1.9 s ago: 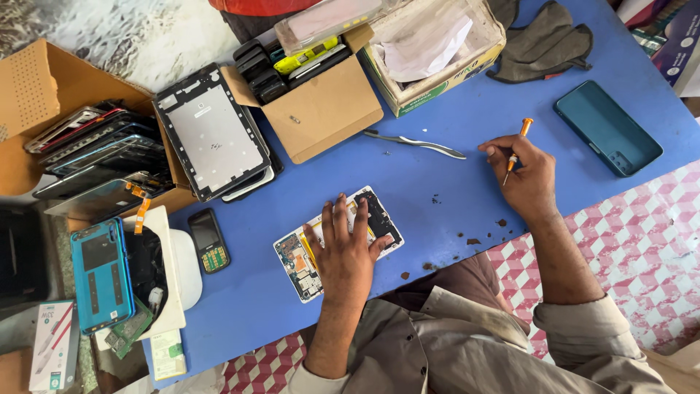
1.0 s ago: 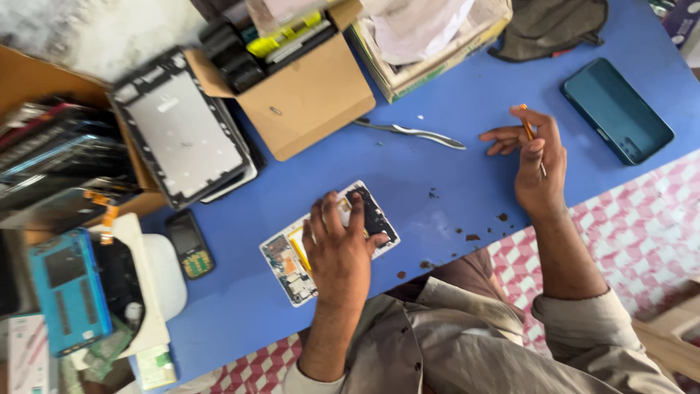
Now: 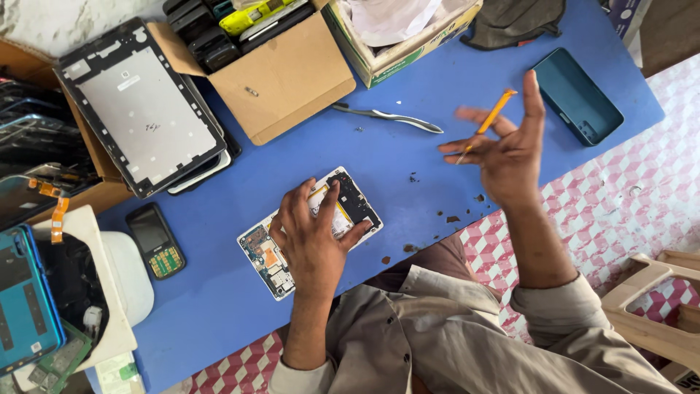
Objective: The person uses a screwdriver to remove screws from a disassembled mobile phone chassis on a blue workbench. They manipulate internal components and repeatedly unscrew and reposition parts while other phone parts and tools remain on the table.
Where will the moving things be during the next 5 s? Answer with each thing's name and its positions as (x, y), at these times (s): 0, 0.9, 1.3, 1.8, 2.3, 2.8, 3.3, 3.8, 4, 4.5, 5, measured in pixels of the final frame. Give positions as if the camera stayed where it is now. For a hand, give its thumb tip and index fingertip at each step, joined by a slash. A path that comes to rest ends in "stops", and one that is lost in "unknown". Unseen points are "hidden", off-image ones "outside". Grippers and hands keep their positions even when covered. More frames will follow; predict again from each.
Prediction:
orange precision screwdriver: (487, 124) (444, 149) (442, 146) (446, 142) (446, 147) (420, 172) (405, 178) (404, 178) (414, 173) (477, 136) (456, 155)
left hand: (371, 225)/(334, 185) (369, 227)/(336, 188) (369, 225)/(336, 187) (367, 225)/(334, 186) (359, 219)/(328, 188) (353, 235)/(342, 231) (376, 219)/(365, 206) (374, 210)/(365, 208) (374, 210)/(367, 208) (406, 196)/(404, 190) (392, 204)/(388, 197)
right hand: (475, 136)/(528, 81) (434, 153)/(454, 116) (432, 152)/(451, 113) (437, 147)/(460, 106) (438, 148)/(463, 108) (413, 176)/(439, 133) (396, 180)/(422, 142) (397, 178)/(421, 140) (405, 173)/(433, 135) (467, 133)/(509, 100) (449, 154)/(485, 117)

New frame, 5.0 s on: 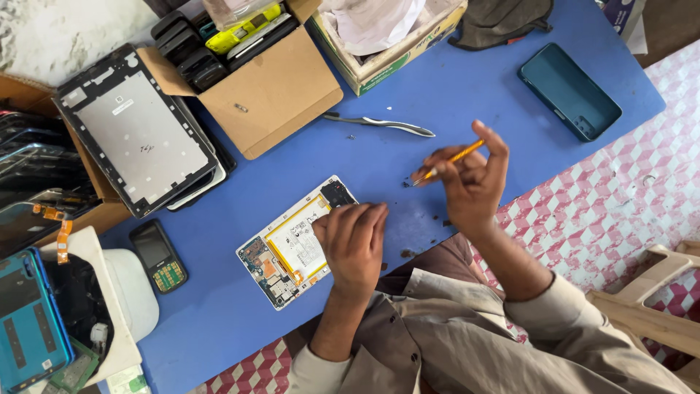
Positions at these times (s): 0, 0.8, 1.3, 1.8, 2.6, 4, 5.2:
orange precision screwdriver: (448, 162) (416, 203) (414, 203) (412, 204) (403, 208) (382, 246) hidden
left hand: (386, 212)/(380, 206) (374, 226)/(365, 226) (376, 225)/(367, 227) (377, 225)/(367, 228) (386, 228)/(366, 222) (373, 259)/(359, 242) (372, 256)/(357, 239)
right hand: (442, 160)/(477, 123) (414, 208)/(446, 170) (411, 206)/(441, 169) (409, 207)/(437, 169) (397, 217)/(421, 181) (376, 229)/(379, 218) (367, 234)/(373, 218)

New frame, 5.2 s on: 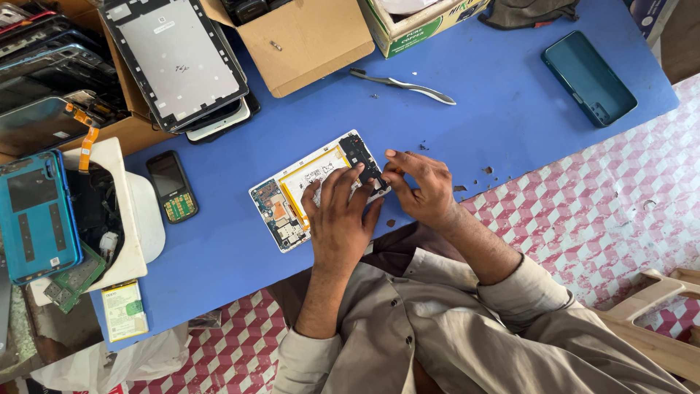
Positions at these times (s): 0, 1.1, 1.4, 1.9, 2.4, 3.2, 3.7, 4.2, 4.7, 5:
left hand: (382, 203)/(369, 185) (381, 199)/(367, 181) (380, 199)/(367, 182) (381, 198)/(367, 181) (377, 198)/(367, 181) (378, 200)/(368, 180) (378, 200)/(369, 181) (379, 200)/(365, 180) (379, 199)/(359, 167) (380, 202)/(359, 168)
right hand: (381, 173)/(390, 150) (383, 191)/(377, 171) (386, 192)/(379, 174) (374, 193)/(376, 167) (384, 198)/(385, 167) (386, 192)/(380, 173) (373, 189)/(379, 163) (385, 185)/(382, 157) (385, 190)/(369, 169) (389, 184)/(380, 167)

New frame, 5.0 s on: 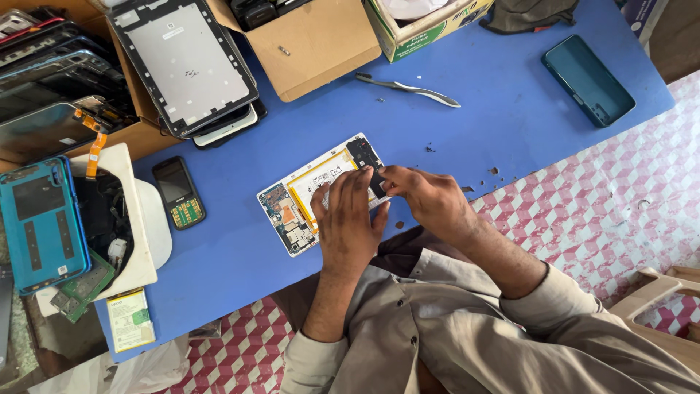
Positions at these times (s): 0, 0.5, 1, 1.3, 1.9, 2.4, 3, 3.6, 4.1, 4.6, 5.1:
orange precision screwdriver: hidden hidden hidden (440, 170) (446, 161) (450, 159) (404, 164) (404, 166) stops
left hand: (387, 204)/(367, 169) (388, 203)/(368, 170) (387, 205)/(368, 172) (389, 208)/(369, 174) (389, 209)/(371, 177) (388, 207)/(369, 178) (380, 202)/(367, 188) (379, 202)/(370, 193) (378, 201)/(371, 198) stops
right hand: (397, 185)/(388, 168) (395, 193)/(391, 170) (390, 197)/(401, 183) (427, 172)/(452, 144) (438, 161)/(463, 132) (436, 164)/(470, 123) (396, 167)/(416, 123) (396, 170)/(413, 125) (394, 170)/(412, 126) (396, 174)/(413, 129) (396, 175)/(415, 131)

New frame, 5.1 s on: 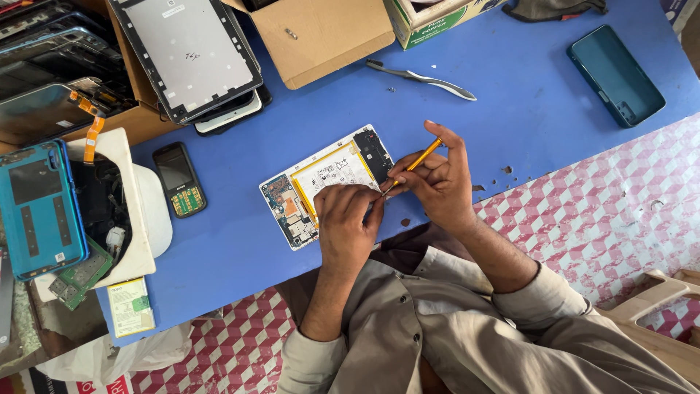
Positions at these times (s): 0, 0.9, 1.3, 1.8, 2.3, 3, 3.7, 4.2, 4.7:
left hand: (383, 199)/(375, 198) (382, 200)/(374, 199) (382, 201)/(374, 200) (384, 202)/(376, 201) (386, 202)/(376, 201) (385, 202)/(375, 203) (384, 201)/(375, 202) (385, 203)/(377, 201) (390, 205)/(373, 181)
right hand: (404, 172)/(428, 125) (404, 175)/(429, 132) (402, 178)/(426, 140) (403, 181)/(426, 142) (405, 179)/(428, 138) (405, 179)/(429, 139) (402, 184)/(427, 145) (399, 187)/(423, 152) (403, 181)/(434, 138)

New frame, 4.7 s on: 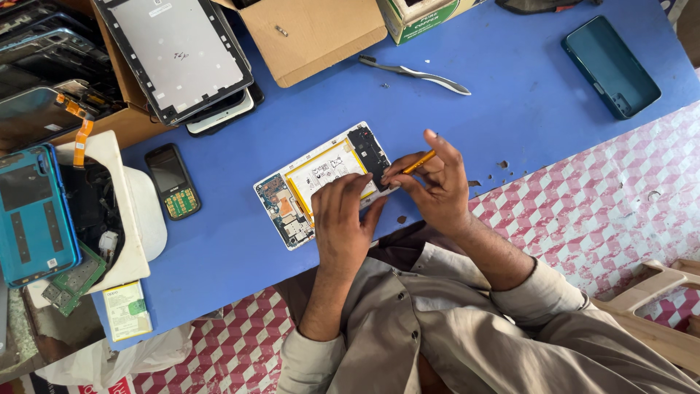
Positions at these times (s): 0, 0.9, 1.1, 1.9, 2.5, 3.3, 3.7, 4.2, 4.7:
orange precision screwdriver: (411, 167) (399, 174) (399, 173) hidden hidden hidden hidden hidden hidden
left hand: (385, 200)/(368, 176) (350, 194)/(352, 183) (351, 192)/(353, 183) (350, 190)/(352, 180) (351, 191)/(353, 179) (352, 190)/(354, 182) (338, 189)/(334, 178) (333, 190)/(331, 183) (330, 194)/(325, 181)
right hand: (398, 176)/(428, 132) (384, 181)/(402, 147) (384, 182)/(401, 148) (386, 183)/(383, 153) (370, 192)/(366, 162) (375, 201)/(375, 170) (384, 206)/(389, 184) (385, 221)/(388, 195) (381, 198)/(396, 173)

